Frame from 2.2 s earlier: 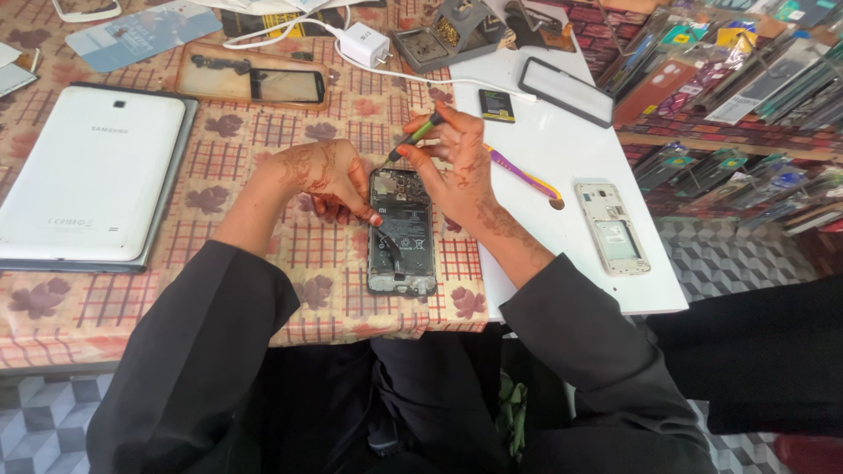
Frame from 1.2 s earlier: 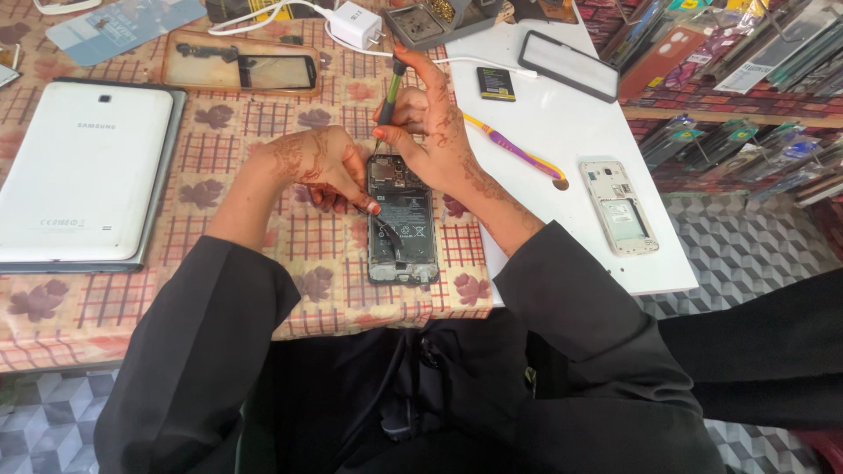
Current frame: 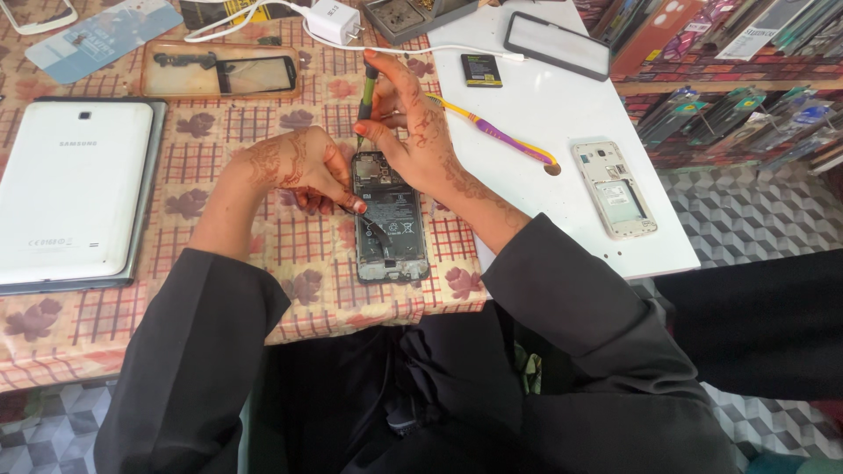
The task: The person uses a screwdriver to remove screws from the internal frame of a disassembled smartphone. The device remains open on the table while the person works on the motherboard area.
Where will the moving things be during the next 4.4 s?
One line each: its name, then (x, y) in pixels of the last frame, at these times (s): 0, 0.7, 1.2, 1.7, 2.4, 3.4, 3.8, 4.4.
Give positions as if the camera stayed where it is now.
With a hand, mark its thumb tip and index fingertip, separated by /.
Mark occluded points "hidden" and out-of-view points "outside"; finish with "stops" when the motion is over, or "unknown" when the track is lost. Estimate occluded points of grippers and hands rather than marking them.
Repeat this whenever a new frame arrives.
green and black screwdriver: (365, 100) (368, 99) (370, 99) (368, 96) (371, 110) (361, 106) (360, 112) (355, 122)
left hand: (359, 211)/(335, 205) (359, 211)/(335, 204) (354, 189)/(343, 181) (352, 181)/(349, 149) (351, 182)/(343, 158) stops
right hand: (357, 128)/(371, 51) (364, 134)/(380, 57) (365, 124)/(380, 45) (369, 126)/(379, 50) (375, 128)/(386, 75) (356, 134)/(360, 70) (354, 138)/(353, 82) (360, 138)/(353, 85)

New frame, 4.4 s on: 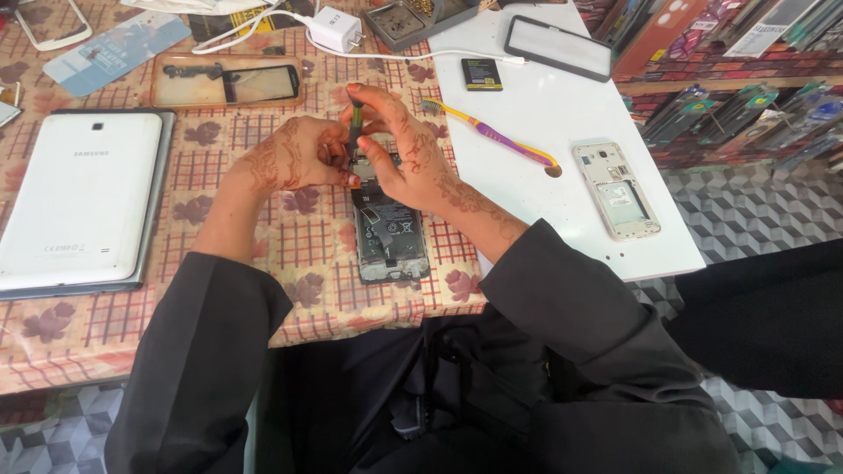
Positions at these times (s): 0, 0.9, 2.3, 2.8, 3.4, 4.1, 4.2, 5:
green and black screwdriver: (354, 126) (359, 121) (411, 94) (411, 95) (409, 93) (409, 105) (419, 108) (426, 107)
left hand: (356, 188)/(341, 160) (356, 187)/(341, 160) (330, 139)/(326, 121) (331, 143)/(325, 130) (327, 148)/(326, 133) (317, 152)/(329, 134) (318, 151)/(327, 133) (314, 140)/(323, 126)
right hand: (360, 142)/(351, 90) (354, 136)/(350, 84) (412, 109)/(408, 45) (416, 111)/(406, 48) (412, 111)/(402, 49) (405, 128)/(421, 74) (408, 123)/(433, 62) (422, 135)/(438, 57)

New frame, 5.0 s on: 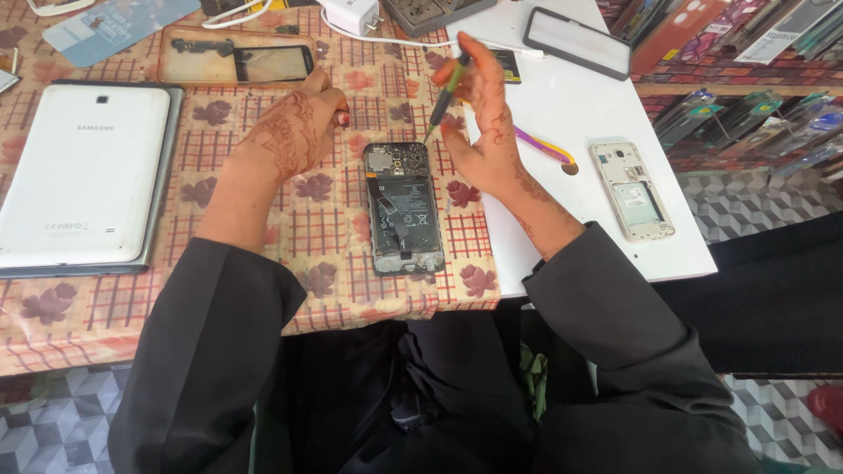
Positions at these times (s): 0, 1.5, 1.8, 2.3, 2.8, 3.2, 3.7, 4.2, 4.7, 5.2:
green and black screwdriver: (447, 93) (439, 90) (440, 93) (466, 78) (488, 67) (479, 66) (471, 70) (457, 84) (455, 80) (447, 81)
left hand: (325, 123)/(335, 109) (401, 167)/(414, 144) (398, 167)/(410, 138) (413, 149)/(422, 142) (401, 155)/(418, 145) (401, 152)/(420, 139) (401, 153)/(419, 130) (399, 144)/(413, 126) (406, 139)/(409, 132) (407, 142)/(412, 133)
right hand: (440, 123)/(465, 42) (433, 115)/(452, 51) (450, 110)/(452, 51) (470, 92)/(503, 38) (483, 79)/(533, 29) (477, 84)/(515, 29) (474, 89)/(505, 29) (468, 106)/(483, 36) (468, 105)/(480, 38) (434, 104)/(462, 43)

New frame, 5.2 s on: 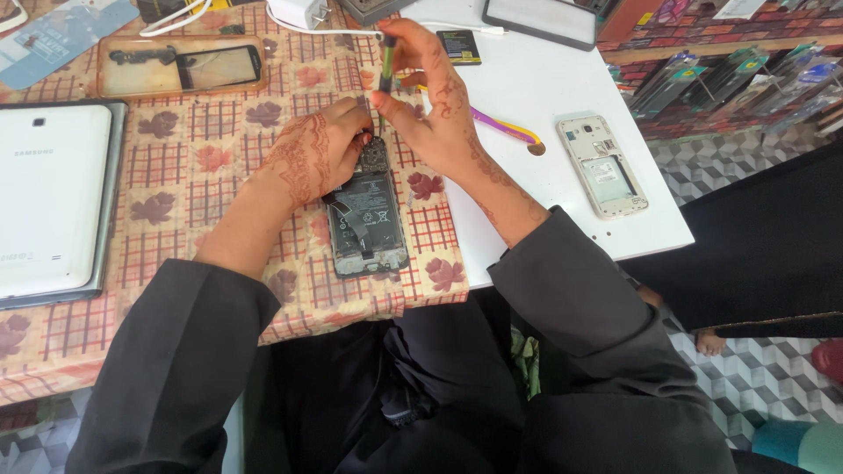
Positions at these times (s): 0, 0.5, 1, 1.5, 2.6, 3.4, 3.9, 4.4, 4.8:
green and black screwdriver: (386, 74) (382, 79) (383, 78) (376, 87) (368, 98) (367, 97) (368, 93) (369, 92) (365, 98)
left hand: (361, 140)/(365, 130) (371, 159)/(369, 134) (376, 151)/(372, 137) (274, 117)/(297, 111) (280, 129)/(298, 124) (281, 135)/(298, 127) (335, 152)/(337, 136) (336, 160)/(348, 146) (344, 156)/(348, 142)
right hand: (379, 98)/(393, 33) (387, 97)/(388, 23) (401, 97)/(400, 31) (385, 104)/(392, 43) (372, 115)/(383, 52) (366, 117)/(372, 50) (359, 122)/(371, 47) (369, 114)/(386, 40) (375, 115)/(371, 45)

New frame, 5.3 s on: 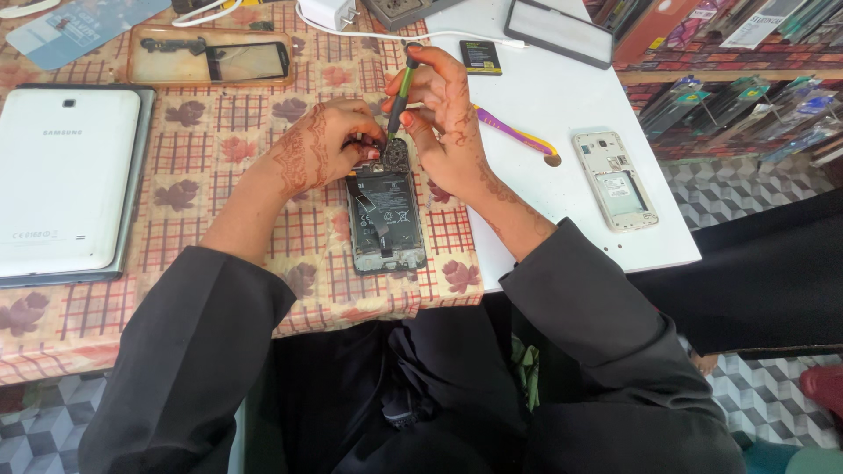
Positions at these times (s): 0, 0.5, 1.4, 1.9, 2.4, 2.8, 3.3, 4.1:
green and black screwdriver: (400, 97) (401, 94) (391, 105) (393, 109) (392, 106) (395, 102) (396, 105) (426, 86)
right hand: (408, 116)/(414, 51) (388, 123)/(407, 55) (385, 123)/(398, 57) (391, 127)/(398, 66) (387, 132)/(402, 73) (382, 131)/(403, 60) (394, 120)/(408, 54) (421, 99)/(459, 43)

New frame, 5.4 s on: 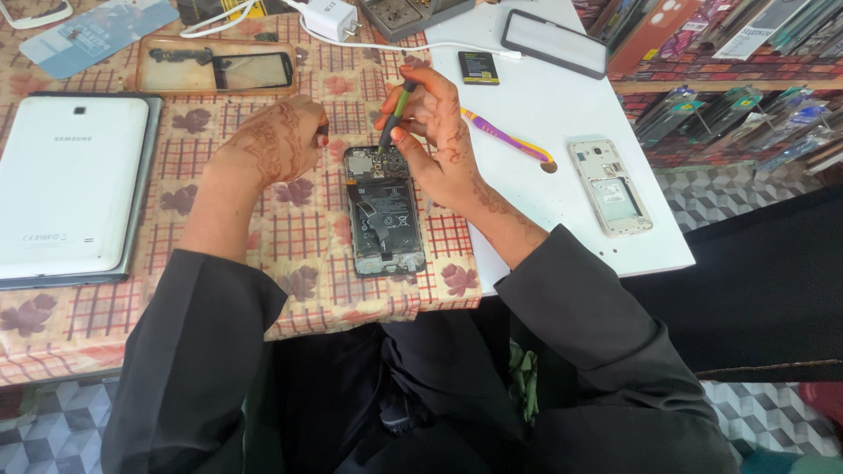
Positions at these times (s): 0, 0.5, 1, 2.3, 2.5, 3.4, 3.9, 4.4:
green and black screwdriver: (394, 115) (390, 118) (372, 128) (380, 125) (383, 121) (390, 122) (424, 108) (417, 123)
left hand: (318, 143)/(315, 126) (316, 144)/(315, 131) (307, 146)/(316, 132) (319, 132)/(327, 126) (341, 137)/(343, 129) (366, 174)/(375, 158) (348, 149)/(350, 139) (313, 142)/(305, 132)
right hand: (393, 132)/(407, 70) (387, 133)/(398, 71) (376, 139)/(377, 91) (378, 149)/(387, 88) (380, 139)/(390, 73) (395, 134)/(402, 72) (420, 124)/(447, 62) (427, 137)/(423, 73)

